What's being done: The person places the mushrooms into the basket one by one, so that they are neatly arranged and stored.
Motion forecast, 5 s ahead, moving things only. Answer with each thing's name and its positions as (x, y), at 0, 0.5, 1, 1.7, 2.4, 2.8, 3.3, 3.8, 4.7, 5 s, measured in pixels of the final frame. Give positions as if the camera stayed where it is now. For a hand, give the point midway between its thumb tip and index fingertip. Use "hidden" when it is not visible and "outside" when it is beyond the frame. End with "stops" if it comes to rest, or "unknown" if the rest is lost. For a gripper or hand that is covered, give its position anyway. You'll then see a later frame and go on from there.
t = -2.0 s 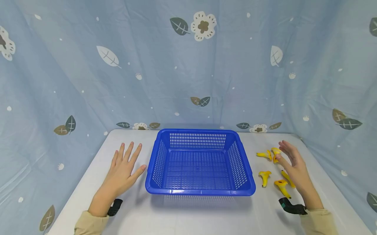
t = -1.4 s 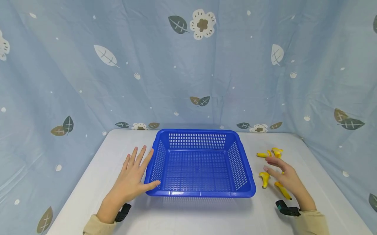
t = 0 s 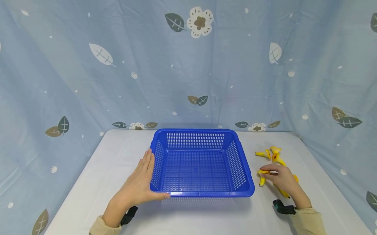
yellow chanterelle mushroom: (263, 176) (263, 171) (260, 155) (245, 132) (208, 122) (192, 122) (178, 132) (175, 147) (178, 157) (178, 157)
right hand: (261, 174) (261, 168) (260, 151) (247, 129) (207, 119) (190, 120) (175, 130) (172, 144) (174, 155) (174, 156)

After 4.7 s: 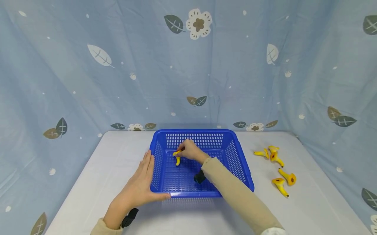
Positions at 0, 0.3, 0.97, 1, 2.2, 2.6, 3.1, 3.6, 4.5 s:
right hand: (174, 156) (174, 157) (174, 156) (174, 156) (179, 147) (183, 139) (201, 125) (238, 115) (284, 150)

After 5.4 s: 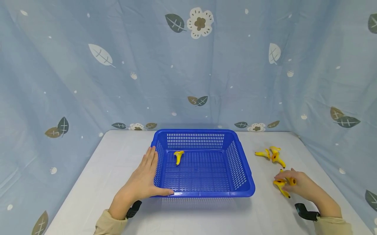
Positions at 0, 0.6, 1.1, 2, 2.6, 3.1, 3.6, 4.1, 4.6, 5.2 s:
yellow chanterelle mushroom: (281, 187) (280, 187) (276, 186) (266, 178) (263, 172) (263, 163) (253, 149) (233, 136) (213, 132) (195, 135)
right hand: (278, 187) (277, 187) (273, 185) (264, 175) (261, 168) (261, 158) (251, 144) (231, 132) (210, 129) (191, 133)

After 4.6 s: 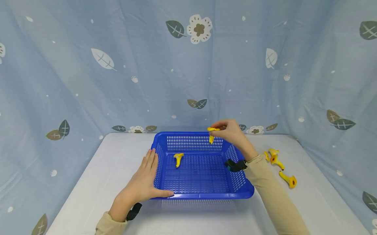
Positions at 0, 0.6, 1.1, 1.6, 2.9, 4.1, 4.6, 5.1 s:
yellow chanterelle mushroom: (212, 134) (195, 137) (194, 143) (194, 145) (194, 157) stops
right hand: (209, 131) (191, 135) (190, 140) (190, 143) (191, 156) (192, 157) stops

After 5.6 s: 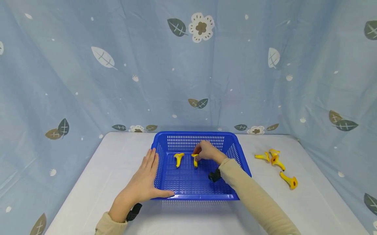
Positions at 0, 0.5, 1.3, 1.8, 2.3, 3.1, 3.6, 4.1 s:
right hand: (192, 159) (192, 159) (192, 146) (199, 133) (220, 126) (273, 137) (302, 161) (298, 174)

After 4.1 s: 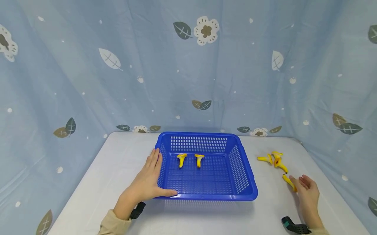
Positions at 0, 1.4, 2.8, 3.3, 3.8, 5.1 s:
yellow chanterelle mushroom: (290, 183) (289, 183) (281, 183) (278, 181) (277, 181) (273, 157)
right hand: (301, 176) (295, 182) (283, 182) (280, 181) (277, 180) (275, 154)

